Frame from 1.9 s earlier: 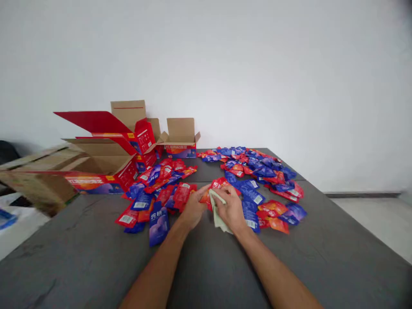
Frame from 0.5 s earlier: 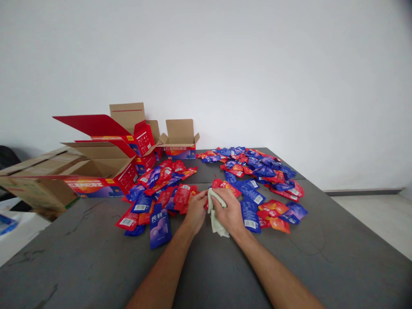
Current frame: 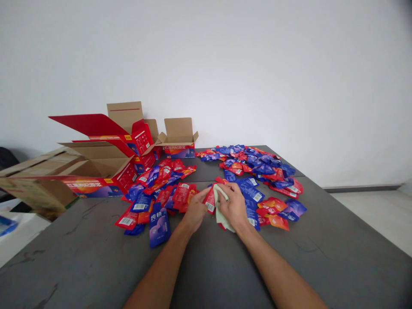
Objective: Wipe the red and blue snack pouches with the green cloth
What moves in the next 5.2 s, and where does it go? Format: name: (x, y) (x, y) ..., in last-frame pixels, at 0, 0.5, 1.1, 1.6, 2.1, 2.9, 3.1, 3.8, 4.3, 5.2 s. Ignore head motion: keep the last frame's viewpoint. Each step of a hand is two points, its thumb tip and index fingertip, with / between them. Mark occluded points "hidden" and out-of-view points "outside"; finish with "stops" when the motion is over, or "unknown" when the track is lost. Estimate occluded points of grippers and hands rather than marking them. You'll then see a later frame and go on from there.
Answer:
pale green cloth: (221, 210) (217, 222) (224, 222) (226, 226) (222, 224) (218, 222) (220, 214) (216, 219) (217, 216) (224, 208)
red snack pouch: (211, 197) (209, 192) (192, 184) (184, 197) stops
blue snack pouch: hidden hidden (215, 190) (212, 193) (212, 187) (208, 187) (211, 194) (209, 186) (206, 184) (214, 200)
left hand: (210, 211)/(216, 186) (207, 195)/(212, 185) (195, 194)/(199, 187) (208, 201)/(212, 203) (209, 203)/(207, 185) unknown
right hand: (221, 193)/(216, 185) (211, 202)/(205, 198) (220, 201)/(218, 198) (218, 205)/(217, 205) (214, 202)/(210, 199) (211, 201)/(207, 197) (218, 194)/(215, 189) (213, 198)/(208, 193) (214, 195)/(213, 190) (226, 190)/(221, 182)

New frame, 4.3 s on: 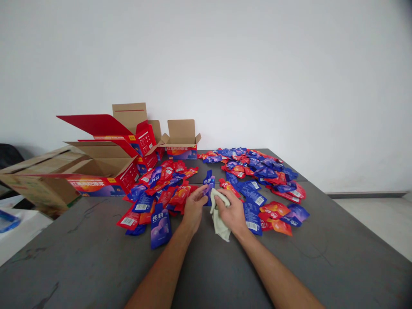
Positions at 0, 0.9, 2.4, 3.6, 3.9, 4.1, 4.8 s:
pale green cloth: (220, 219) (226, 211) (221, 229) (227, 229) (229, 229) (228, 227) (221, 224)
blue snack pouch: (209, 186) (217, 203) (211, 188) (202, 192) stops
red snack pouch: (230, 189) (230, 189) (230, 189) (220, 194) (220, 194) (218, 193) (206, 193)
left hand: (209, 198)/(207, 186) (214, 217)/(220, 190) (206, 197)/(212, 187) (208, 202)/(214, 195) (211, 215)/(217, 196) (212, 209)/(215, 192) (206, 194)/(204, 196)
right hand: (217, 197)/(215, 193) (228, 193)/(224, 185) (216, 208)/(210, 204) (219, 207)/(218, 210) (221, 206)/(219, 209) (220, 205)/(216, 207) (215, 202)/(210, 200)

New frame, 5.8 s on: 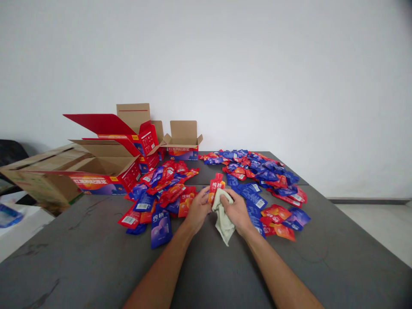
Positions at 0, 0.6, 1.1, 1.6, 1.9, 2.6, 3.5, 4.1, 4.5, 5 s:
pale green cloth: (223, 219) (224, 217) (227, 214) (218, 226) (219, 223) (223, 223) (229, 226) (242, 224) (240, 222) (236, 222)
red snack pouch: (215, 191) (216, 196) (216, 204) (211, 189) (204, 191) (212, 200) (210, 194) (196, 193) (192, 197) (192, 197)
red snack pouch: (242, 204) (242, 204) (242, 204) (242, 204) (242, 204) (242, 204) (242, 204) (242, 204) (229, 220) (224, 208)
left hand: (216, 201)/(214, 187) (214, 208)/(215, 189) (214, 212)/(220, 194) (208, 206)/(208, 186) (204, 205)/(201, 184) (211, 196)/(213, 189) (210, 199)/(210, 187) (210, 203)/(214, 197) (234, 223)/(231, 216) (220, 210)/(223, 211)
right hand: (222, 196)/(219, 191) (223, 198)/(218, 191) (228, 193)/(224, 187) (214, 204)/(208, 199) (218, 199)/(216, 192) (222, 200)/(215, 195) (224, 202)/(217, 197) (237, 201)/(233, 198) (237, 200)/(233, 196) (234, 200)/(230, 194)

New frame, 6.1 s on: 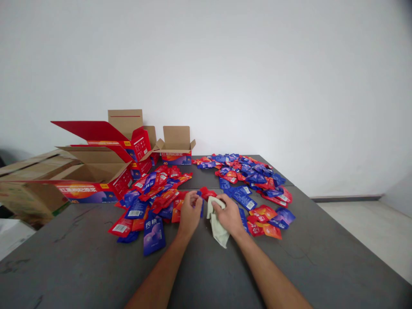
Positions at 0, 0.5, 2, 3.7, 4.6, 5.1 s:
red snack pouch: (207, 194) (205, 199) (209, 207) (204, 198) (211, 206) (208, 198)
left hand: (200, 199)/(198, 193) (207, 203)/(205, 191) (209, 218)/(211, 196) (203, 201)/(200, 191) (210, 221)/(215, 197) (205, 204)/(207, 193)
right hand: (214, 202)/(215, 201) (217, 200)/(216, 197) (219, 200)/(214, 194) (212, 206)/(207, 200) (222, 199)/(218, 193) (211, 209)/(205, 205)

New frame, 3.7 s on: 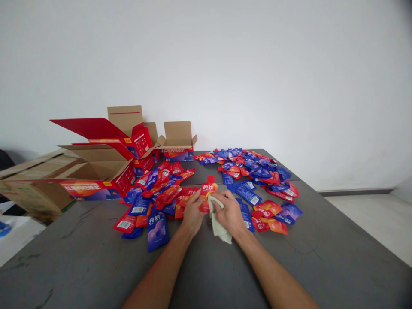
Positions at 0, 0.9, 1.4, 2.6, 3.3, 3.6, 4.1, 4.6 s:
pale green cloth: (219, 222) (225, 216) (221, 227) (246, 228) (250, 239) (234, 230) (214, 211) (220, 217)
red snack pouch: (207, 194) (214, 202) (211, 194) (186, 198) stops
blue snack pouch: hidden hidden hidden hidden (237, 208) (224, 202) (207, 194) (210, 197)
left hand: (205, 197)/(203, 187) (214, 217)/(218, 193) (208, 200)/(210, 189) (222, 213)/(223, 212) (234, 218)/(236, 203) (224, 213)/(222, 192) (212, 201)/(211, 191) (213, 211)/(209, 187)
right hand: (215, 202)/(210, 195) (225, 194)/(221, 188) (214, 205)/(208, 201) (239, 203)/(239, 200) (244, 210)/(244, 209) (230, 203)/(228, 202) (212, 196)/(210, 189) (217, 200)/(212, 191)

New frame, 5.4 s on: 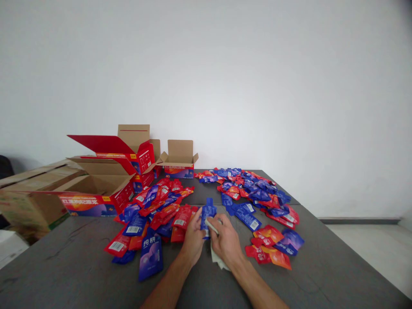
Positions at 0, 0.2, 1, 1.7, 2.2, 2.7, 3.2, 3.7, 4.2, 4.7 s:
pale green cloth: (216, 250) (214, 252) (223, 238) (215, 255) (215, 249) (217, 254) (215, 254) (225, 238) (220, 254) (229, 243)
blue snack pouch: (207, 218) (207, 216) (213, 231) (203, 215) (203, 214) (205, 210) (210, 214) (213, 222) (205, 207) (192, 215)
left hand: (210, 232)/(204, 207) (208, 230)/(203, 207) (212, 241)/(216, 215) (204, 222)/(201, 207) (202, 219)/(199, 213) (205, 226)/(201, 203) (208, 235)/(208, 208) (211, 237)/(214, 213) (203, 219)/(207, 207) (212, 231)/(219, 223)
right hand: (214, 229)/(205, 221) (212, 230)/(202, 224) (224, 217)/(220, 209) (209, 228)/(202, 221) (208, 225)/(206, 218) (208, 230)/(202, 223) (211, 231)/(204, 226) (223, 217)/(220, 209) (213, 230)/(208, 223) (225, 220)/(226, 215)

